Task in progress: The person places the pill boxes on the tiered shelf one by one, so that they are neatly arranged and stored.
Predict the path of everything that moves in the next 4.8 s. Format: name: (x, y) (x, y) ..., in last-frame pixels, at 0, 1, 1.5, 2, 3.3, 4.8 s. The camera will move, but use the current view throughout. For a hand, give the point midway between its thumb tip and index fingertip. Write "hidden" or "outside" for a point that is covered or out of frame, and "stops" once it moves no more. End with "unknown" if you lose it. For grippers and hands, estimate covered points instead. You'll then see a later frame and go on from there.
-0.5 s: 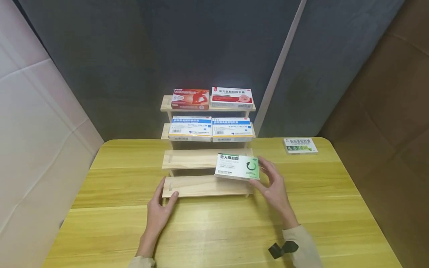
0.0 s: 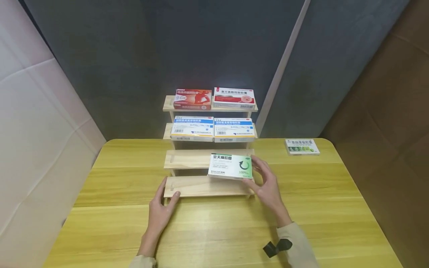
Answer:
white and green pill box with circular arrow: (230, 166) (212, 163) (205, 162) (197, 160) (193, 157) (193, 157)
right hand: (237, 167) (219, 163) (212, 161) (205, 159) (200, 155) (228, 162)

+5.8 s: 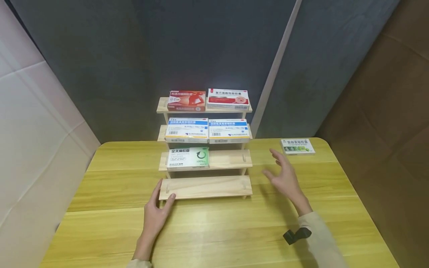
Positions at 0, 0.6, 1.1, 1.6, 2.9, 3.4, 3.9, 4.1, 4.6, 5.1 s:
white pill box with green picture strip: (298, 146) (298, 146) (298, 146) (298, 146) (296, 146) (289, 149) (289, 150) (290, 151) stops
right hand: (257, 160) (272, 154) (281, 150) (288, 149) (297, 153) (293, 155) (290, 158) (290, 159) (293, 158) (294, 158)

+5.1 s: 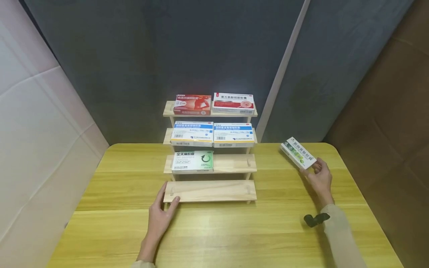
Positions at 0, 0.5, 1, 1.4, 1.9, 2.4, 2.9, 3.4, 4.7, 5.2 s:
white pill box with green picture strip: (298, 153) (299, 153) (301, 152) (301, 152) (300, 151) (297, 154) (293, 157) (288, 163) (257, 170) (246, 164)
right hand: (300, 163) (299, 164) (301, 163) (301, 165) (300, 165) (298, 168) (295, 172) (291, 177) (266, 177) (255, 168)

